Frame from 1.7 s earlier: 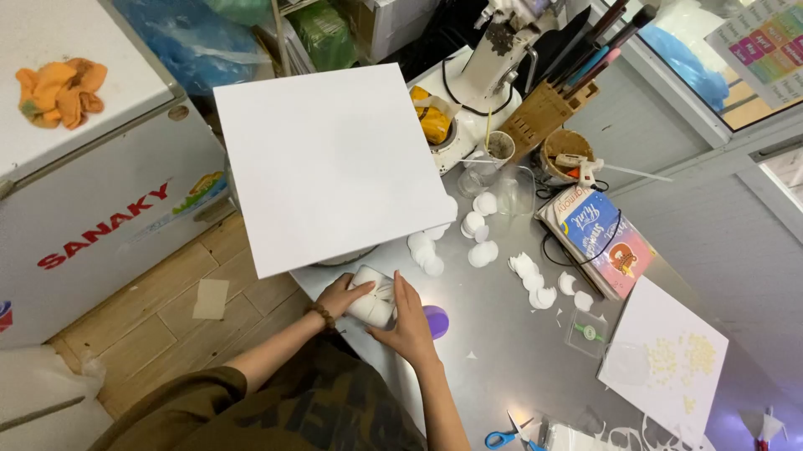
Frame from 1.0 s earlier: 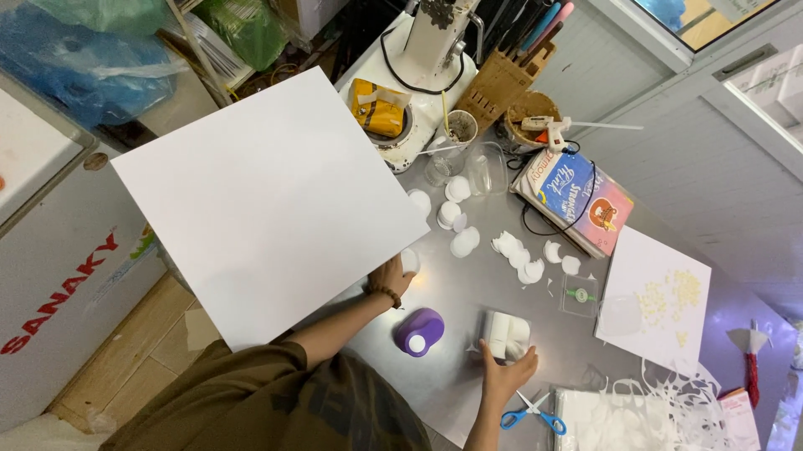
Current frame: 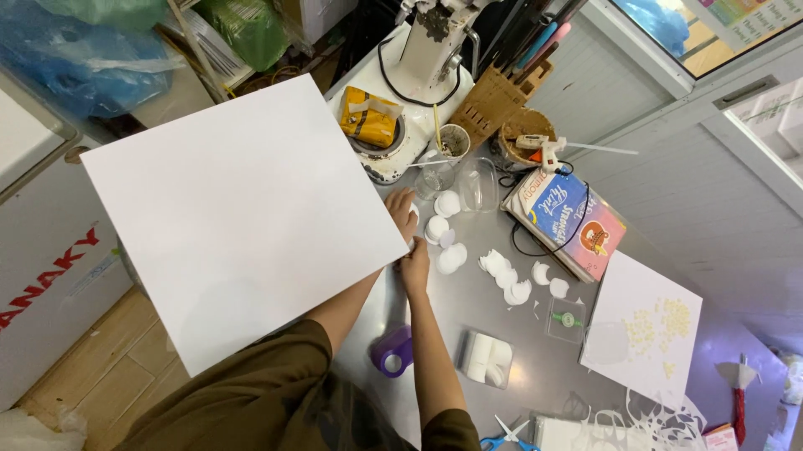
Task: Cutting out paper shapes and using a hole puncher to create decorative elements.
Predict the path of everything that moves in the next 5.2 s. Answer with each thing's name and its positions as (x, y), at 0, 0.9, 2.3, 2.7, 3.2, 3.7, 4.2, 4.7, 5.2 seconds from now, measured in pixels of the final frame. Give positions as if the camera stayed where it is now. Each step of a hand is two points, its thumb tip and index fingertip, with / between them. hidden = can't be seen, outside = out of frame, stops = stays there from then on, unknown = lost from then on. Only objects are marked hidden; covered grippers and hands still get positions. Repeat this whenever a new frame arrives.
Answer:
clear plastic container: (477, 185) (477, 185) (477, 185) (477, 185) (477, 185) (477, 185) (477, 185) (468, 199) (440, 322)
thick stack of white paper circles: (412, 225) (418, 243) (467, 333) (464, 363) (460, 366) (471, 383) (460, 327) (430, 341) (454, 324)
left hand: (412, 212)/(411, 191) (421, 240)/(424, 224) (455, 341)/(476, 306) (458, 362)/(492, 342) (450, 369)/(474, 346) (453, 373)/(482, 353) (436, 316)/(461, 301) (409, 340)/(426, 312) (448, 318)/(456, 294)
right hand: (404, 246)/(411, 235) (412, 254)/(420, 244) (492, 317)/(480, 291) (486, 335)/(481, 305) (492, 347)/(480, 323) (488, 357)/(475, 328) (482, 302)/(451, 279) (486, 204)/(491, 210) (457, 347)/(463, 355)

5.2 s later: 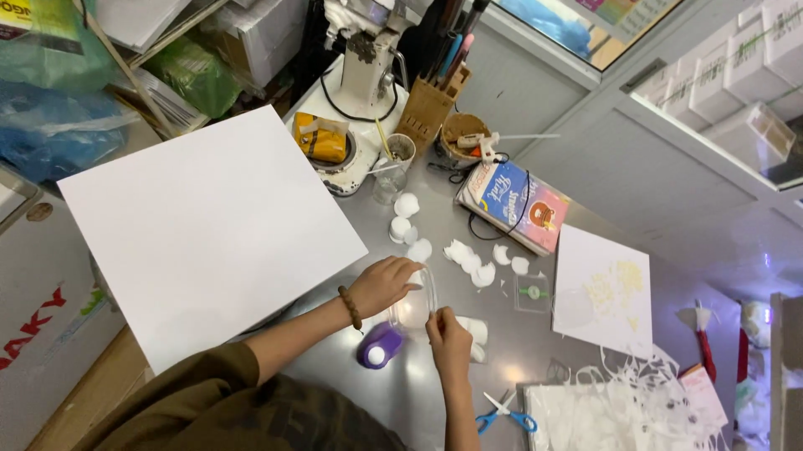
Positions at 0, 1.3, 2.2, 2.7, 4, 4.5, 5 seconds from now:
clear plastic container: (413, 298) (368, 347) (356, 342) (341, 329) (348, 332) (356, 332) (358, 332)
purple hole punch: (380, 346) (380, 346) (380, 346) (380, 346) (391, 326) (405, 316) (405, 316)
thick stack of white paper circles: (414, 277) (375, 326) (361, 316) hidden (351, 317) (353, 324) (357, 342)
left hand: (415, 284)/(418, 261) (370, 341)/(381, 323) (350, 323)/(367, 304) (341, 309)/(358, 304) (347, 319)/(354, 301) (345, 335)/(356, 307) (349, 323)/(349, 303)
right hand: (430, 314)/(437, 321) (391, 358)/(395, 373) (375, 353)/(381, 369) (341, 356)/(343, 356) (363, 356)/(374, 346) stops

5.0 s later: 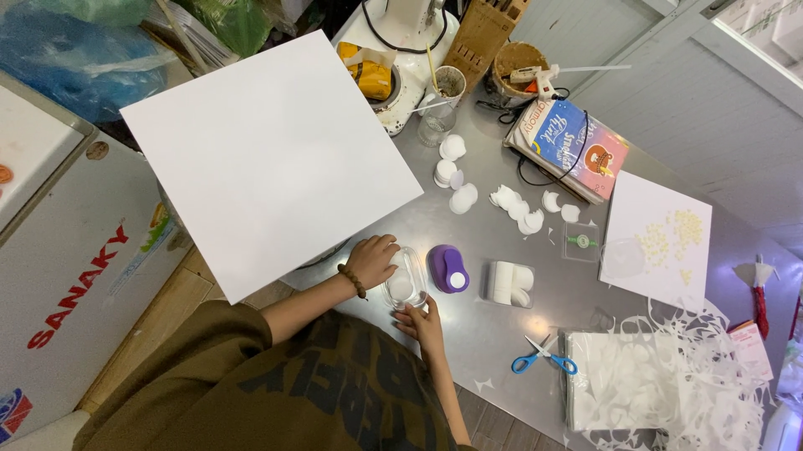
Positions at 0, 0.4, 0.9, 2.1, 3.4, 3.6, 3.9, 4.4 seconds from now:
clear plastic container: (404, 278) (406, 276) (407, 275) (407, 271) (417, 257) (415, 256) (418, 256) (424, 257)
thick stack of white paper circles: (400, 288) (400, 288) (400, 288) (413, 284) hidden hidden hidden (421, 264)
left hand: (396, 268)/(396, 250) (395, 267)/(394, 256) (394, 256)/(396, 249) (407, 277)/(411, 273) (411, 290)/(426, 269) (413, 278)/(423, 252) (410, 281)/(423, 272) (415, 264)/(430, 245)
right hand: (410, 305)/(421, 293) (410, 302)/(423, 291) (410, 301)/(421, 290) (413, 299)/(422, 287) (422, 291)/(421, 278) stops

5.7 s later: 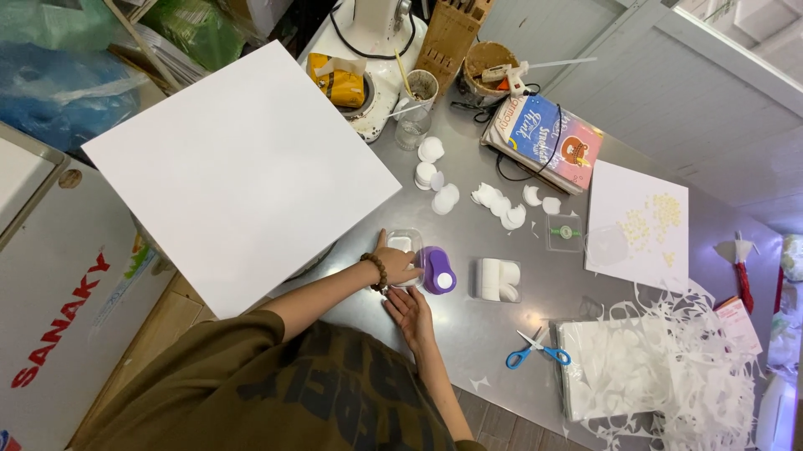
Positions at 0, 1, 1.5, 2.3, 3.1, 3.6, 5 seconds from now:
thick stack of white paper circles: hidden hidden (405, 267) hidden (482, 269) (419, 214) (419, 214)
left hand: (420, 270)/(407, 262) (407, 281)/(413, 261) (401, 279)/(401, 264) (394, 283)/(401, 267) (480, 269)/(487, 257) (429, 220)/(432, 209) (414, 227)/(424, 211)
right hand: (416, 286)/(400, 283) (415, 286)/(400, 280) (409, 290)/(403, 281) (407, 293)/(405, 280) (436, 308)/(432, 295) (476, 335)/(470, 326) (460, 283)/(508, 263)

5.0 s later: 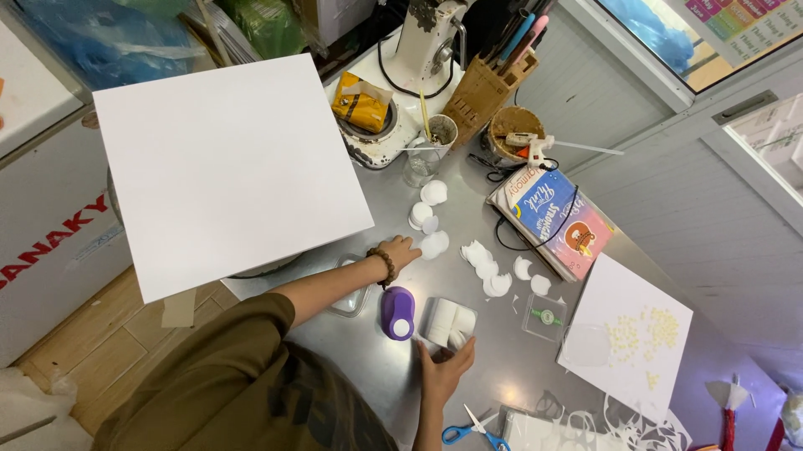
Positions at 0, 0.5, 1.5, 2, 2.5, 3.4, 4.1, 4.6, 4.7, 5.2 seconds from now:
clear plastic container: (348, 288) (348, 288) (348, 288) (348, 288) (348, 288) (348, 288) (348, 288) (337, 296) (331, 299) (326, 300)
thin pile of white paper circles: (434, 244) (434, 244) (437, 239) (433, 226) (429, 211) (428, 229) (432, 230) hidden hidden hidden
small stack of white paper circles: (423, 217) (437, 215) (421, 207) (421, 207) (427, 208) (428, 227) (434, 230) hidden hidden hidden
left hand: (395, 269)/(411, 256) (439, 218)/(432, 208) (438, 228)/(441, 225) (437, 239)/(437, 236) (433, 209)/(426, 193) (432, 228)/(422, 212) (433, 231)/(431, 219) (357, 288)/(359, 276) stops
right hand: (419, 343)/(476, 337) (442, 370)/(474, 368) (440, 369)/(466, 366) (439, 370)/(464, 368) (440, 371)/(465, 369) (444, 255)/(446, 251) (439, 242)/(438, 233) (337, 335)/(347, 312) (330, 333)/(340, 305) (348, 330)/(349, 313)

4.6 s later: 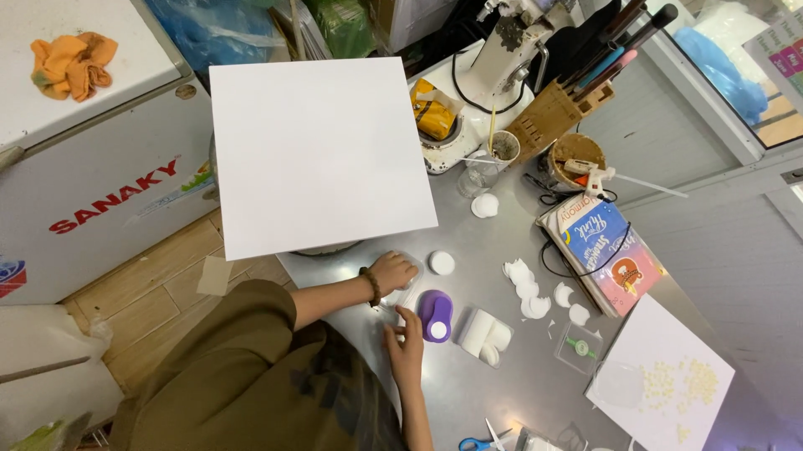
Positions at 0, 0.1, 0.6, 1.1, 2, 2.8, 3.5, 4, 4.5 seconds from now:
clear plastic container: (394, 289) (388, 290) (391, 291) (398, 306) (408, 297) (401, 298) (411, 298) stops
small pile of white paper circles: (484, 205) (484, 205) (484, 205) (482, 210) (478, 243) (417, 283) stops
right hand: (387, 327)/(398, 306) (380, 323)/(393, 299) (396, 324)/(398, 308) (470, 213)/(502, 200) (476, 234)/(480, 236) (401, 296)/(405, 289) (412, 323)/(424, 316) (402, 323)/(414, 329) (394, 320)/(411, 308)

